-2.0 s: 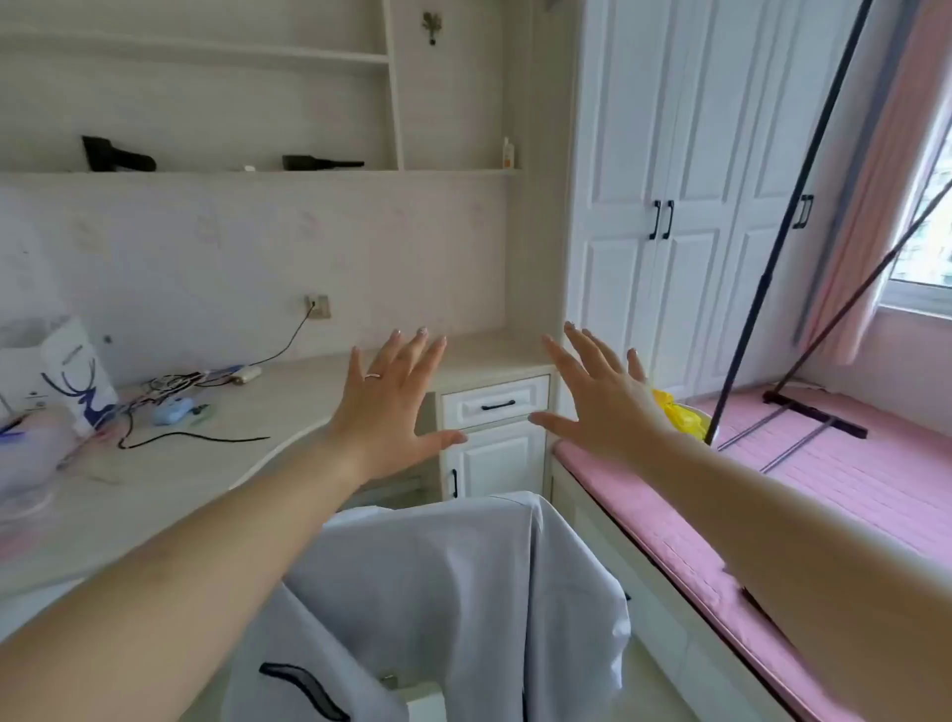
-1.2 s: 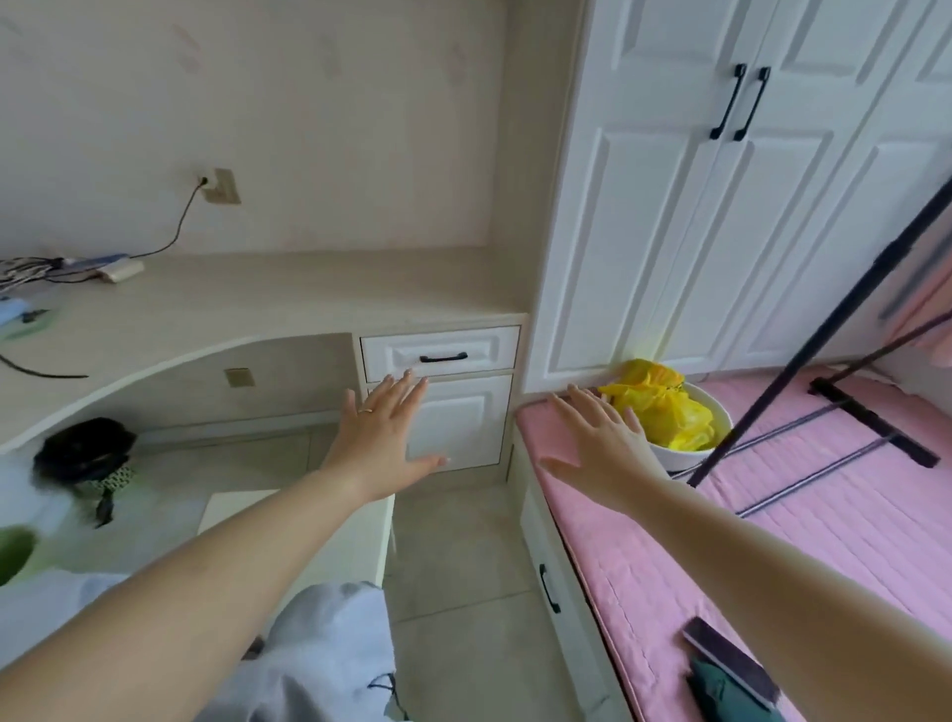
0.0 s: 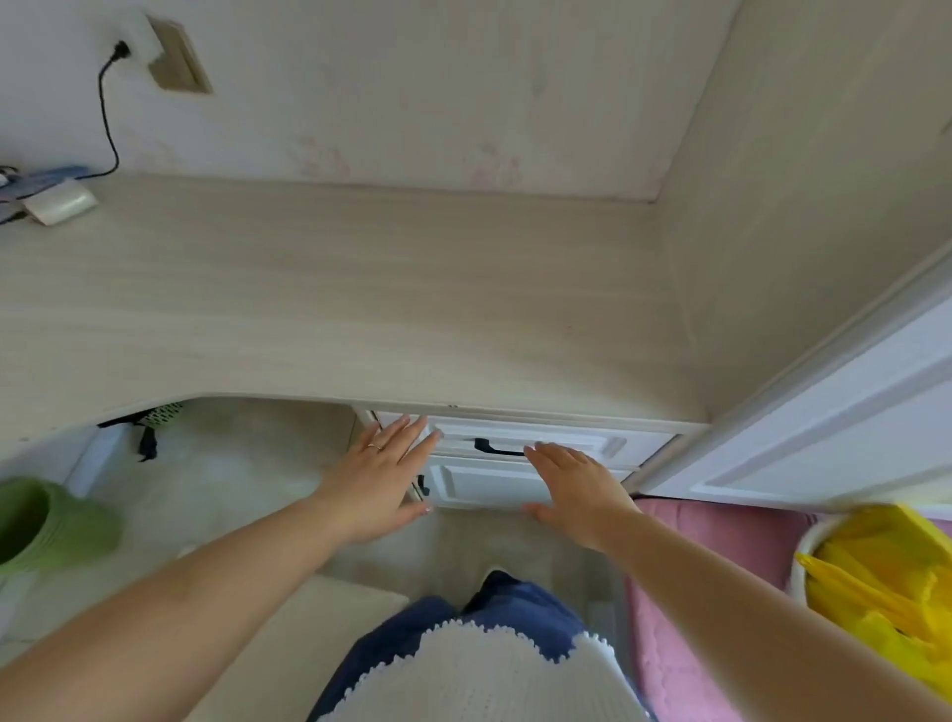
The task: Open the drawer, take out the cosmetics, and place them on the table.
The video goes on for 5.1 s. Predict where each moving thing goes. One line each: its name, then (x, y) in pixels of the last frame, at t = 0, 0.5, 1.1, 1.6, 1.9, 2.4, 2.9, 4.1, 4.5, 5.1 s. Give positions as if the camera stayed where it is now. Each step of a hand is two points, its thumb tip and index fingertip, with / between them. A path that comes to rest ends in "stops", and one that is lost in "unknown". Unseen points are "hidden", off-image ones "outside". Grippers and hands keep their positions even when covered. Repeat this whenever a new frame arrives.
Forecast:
white drawer with black handle: (513, 442) (513, 442) (514, 449) (503, 504) (498, 545) (497, 608) (489, 628) (518, 631) stops
white case with blue pattern: hidden hidden hidden (391, 485) (391, 485) (391, 485) (391, 485) (469, 512) (471, 508) (351, 350)
thin makeup brush: hidden hidden hidden (405, 513) (405, 513) (405, 513) (405, 513) (512, 526) (493, 481) (454, 386)
left hand: (435, 496)/(435, 420) (431, 473)/(462, 440) (426, 466)/(454, 440) (409, 502)/(429, 475) (402, 548)/(427, 520) (388, 624)/(417, 590) (408, 609)/(425, 570) (471, 520)/(469, 497) (472, 520)/(466, 496) (362, 364)/(357, 342)
right hand: (520, 498)/(525, 435) (500, 476)/(503, 442) (489, 465)/(494, 461) (485, 532)/(487, 523) (482, 578)/(484, 565) (479, 644)/(479, 628) (455, 678)/(458, 655) (523, 519)/(526, 518) (523, 516)/(545, 533) (471, 399)/(470, 418)

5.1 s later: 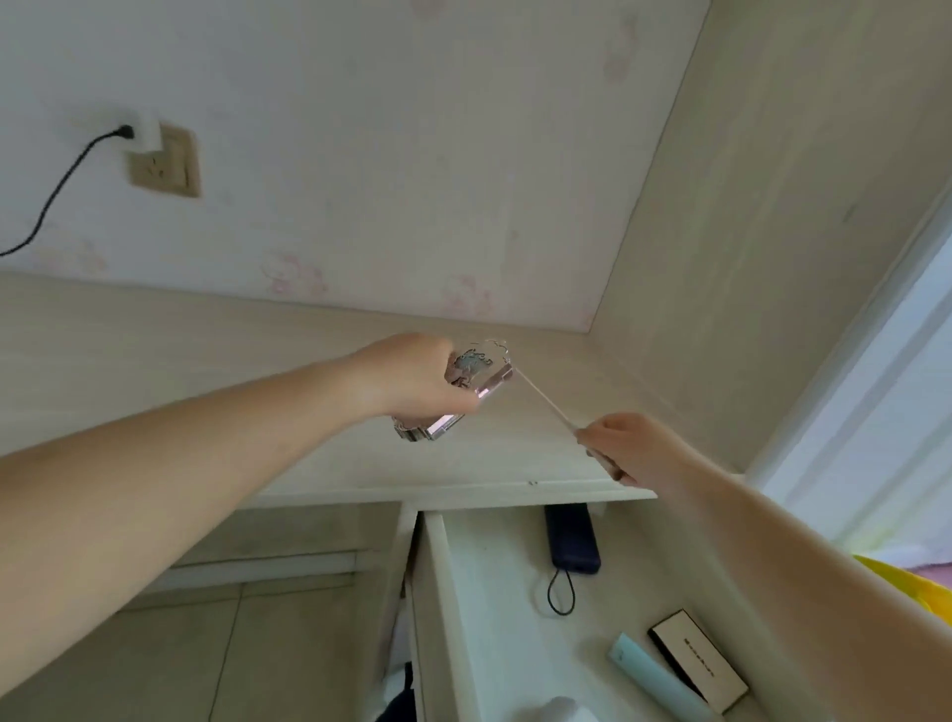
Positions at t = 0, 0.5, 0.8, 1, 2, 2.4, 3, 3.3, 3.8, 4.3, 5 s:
white case with blue pattern: (458, 387) (216, 335) (170, 327) (167, 337) (158, 344) stops
thin makeup brush: (570, 423) (337, 358) (277, 352) (260, 350) (255, 358) stops
light blue bottle: (660, 680) (660, 680) (660, 680) (660, 680) (660, 680) (660, 680) (672, 680) (670, 681) (644, 632) (583, 457) (318, 313)
flat cream box with black edges: (698, 661) (698, 661) (698, 661) (698, 661) (698, 661) (698, 661) (695, 644) (686, 644) (691, 629) (647, 493) (400, 375)
left hand: (472, 403)/(445, 391) (230, 345)/(200, 352) (187, 320)/(157, 340) (173, 330)/(150, 336) (350, 331)/(347, 318) (597, 491)/(608, 475) (643, 678)/(663, 644) (643, 687)/(664, 649) (631, 633)/(628, 619) (596, 456)/(558, 415) (337, 304)/(324, 284)
right hand: (580, 442)/(589, 461) (348, 365)/(352, 382) (281, 355)/(294, 373) (268, 356)/(281, 374) (384, 351)/(398, 360) (618, 463)/(627, 474) (678, 643)/(690, 610) (664, 661)/(684, 619) (674, 632)/(689, 606) (623, 503)/(634, 429) (381, 373)/(400, 349)

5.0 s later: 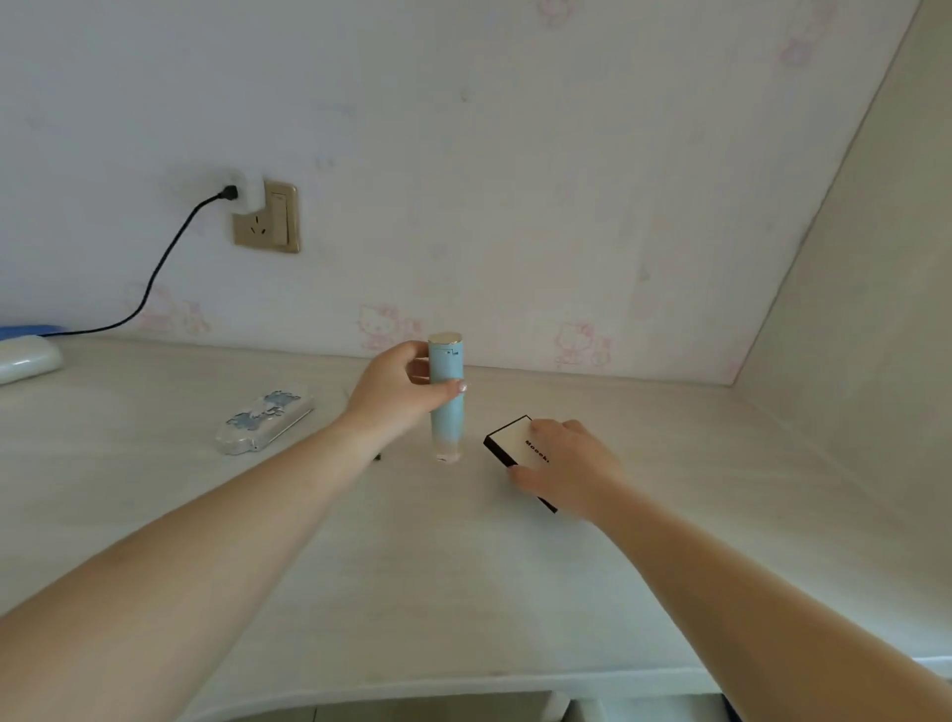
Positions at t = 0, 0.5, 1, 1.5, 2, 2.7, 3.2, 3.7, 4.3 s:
light blue bottle: (446, 396) (430, 378) stops
flat cream box with black edges: (528, 459) (481, 424) (480, 424) (492, 428) stops
round silver compact: outside outside outside outside outside outside outside (622, 480) (582, 435)
pink lip gloss tube: outside outside outside outside outside outside outside (689, 500) (632, 433)
left hand: (469, 385)/(452, 357) (451, 370)/(434, 348) (455, 375)/(413, 318) (593, 469)/(604, 455) outside outside outside (628, 488)/(621, 413) (598, 447)/(583, 368)
right hand: (513, 465)/(531, 429) (468, 429)/(496, 410) (465, 421)/(489, 397) (593, 548)/(594, 502) outside outside outside (696, 521)/(684, 495) (631, 449)/(627, 423)

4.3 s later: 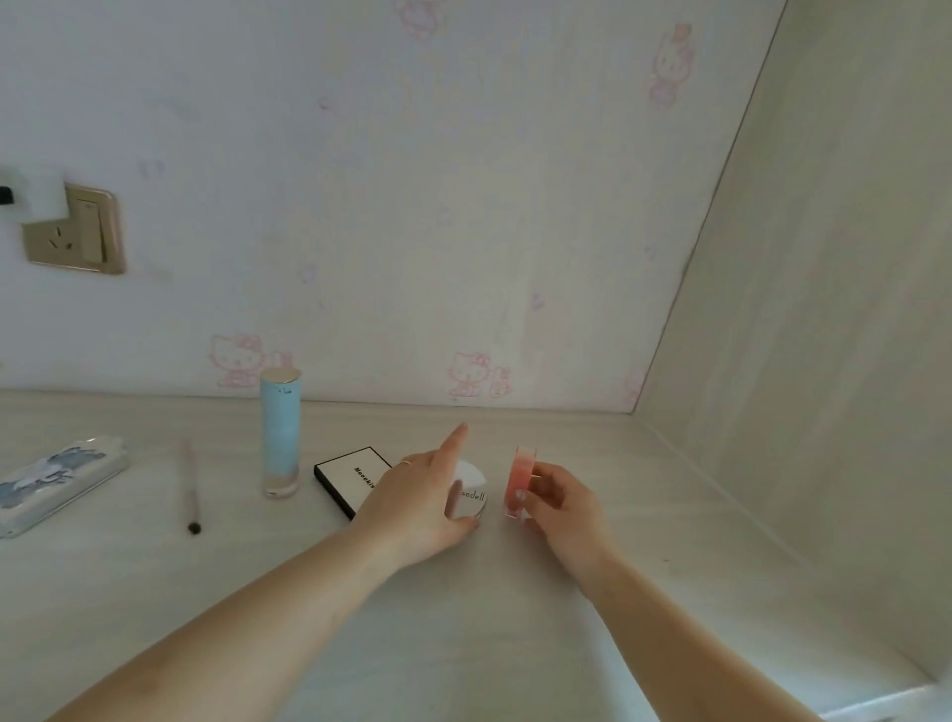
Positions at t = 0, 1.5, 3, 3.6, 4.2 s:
right hand: (520, 499)/(515, 469) outside outside outside/(691, 652) outside/(678, 669)

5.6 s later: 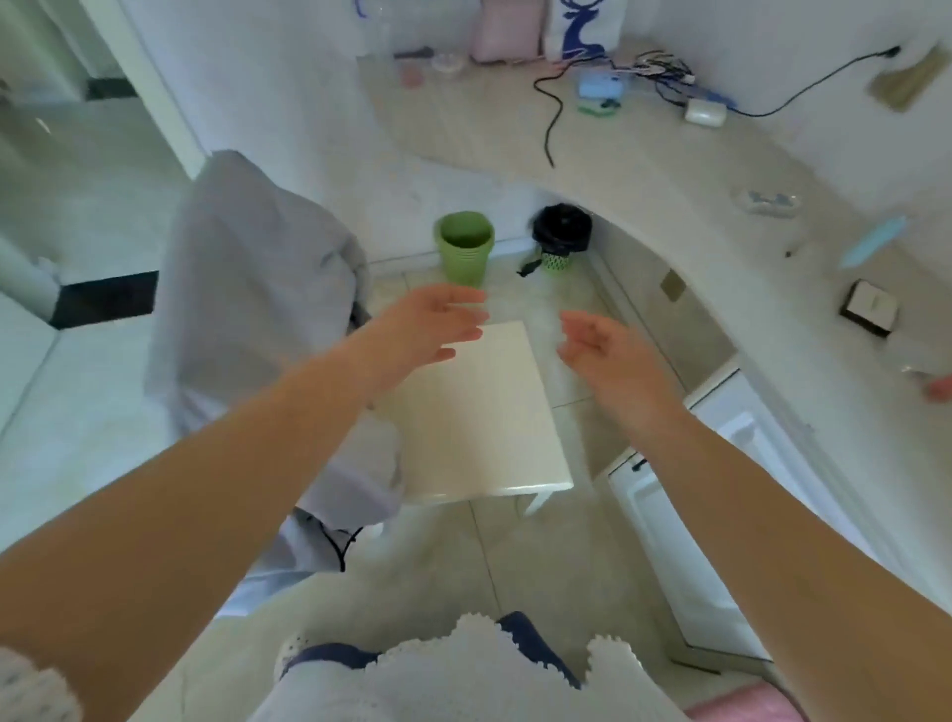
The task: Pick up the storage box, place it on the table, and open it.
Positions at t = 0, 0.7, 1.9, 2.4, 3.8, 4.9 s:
clear storage box with blue handle: (416, 37) (416, 37) (416, 37) (416, 37) (404, 76) (33, 132)
left hand: (482, 315)/(490, 302) outside (115, 29)/(135, 35) outside outside outside/(11, 7)
right hand: (555, 342)/(554, 309) outside (170, 56)/(187, 53) (272, 23)/(292, 25) (372, 24)/(377, 34) outside

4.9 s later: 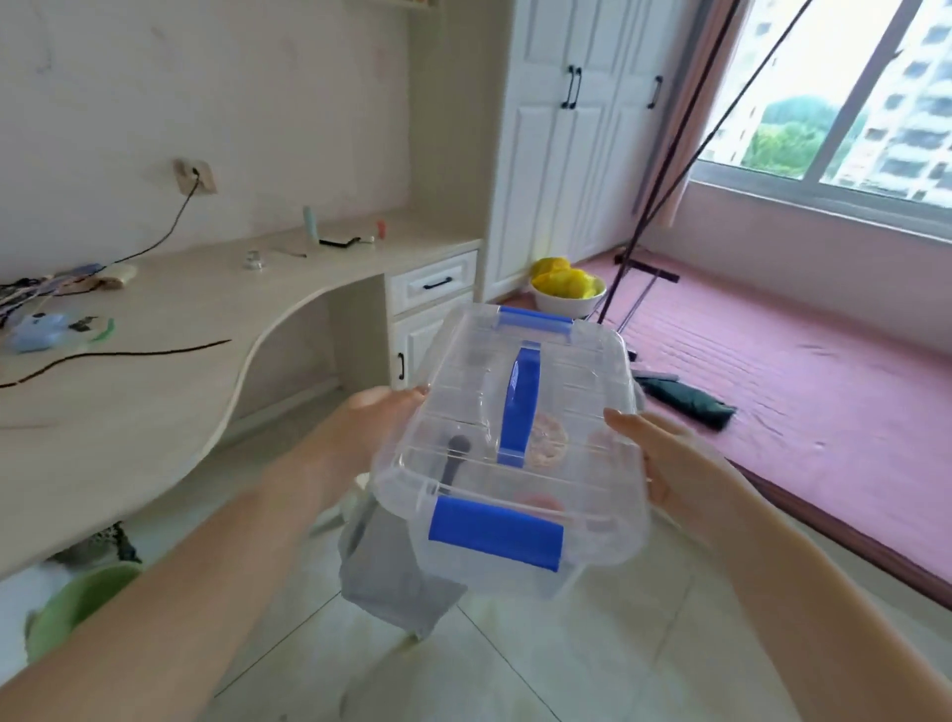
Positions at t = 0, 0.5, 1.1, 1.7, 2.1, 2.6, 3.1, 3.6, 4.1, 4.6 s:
clear storage box with blue handle: (516, 439) (777, 450) (764, 353) (692, 276) (626, 254) (522, 229) (456, 220) (423, 221) (415, 219) (415, 224)
left hand: (436, 385)/(439, 414) (710, 394)/(711, 418) (729, 322)/(722, 337) (665, 261)/(659, 272) (604, 246)/(601, 259) (511, 221)/(506, 229) (435, 212)/(434, 215) (393, 214)/(392, 216) (383, 208)/(377, 208) (390, 216)/(371, 228)
right hand: (597, 417)/(589, 428) (873, 433)/(848, 441) (827, 337)/(815, 344) (730, 260)/(726, 266) (665, 225)/(639, 247) (543, 216)/(539, 222) (477, 209)/(479, 215) (450, 216)/(452, 219) (441, 215)/(441, 219) (430, 198)/(428, 202)

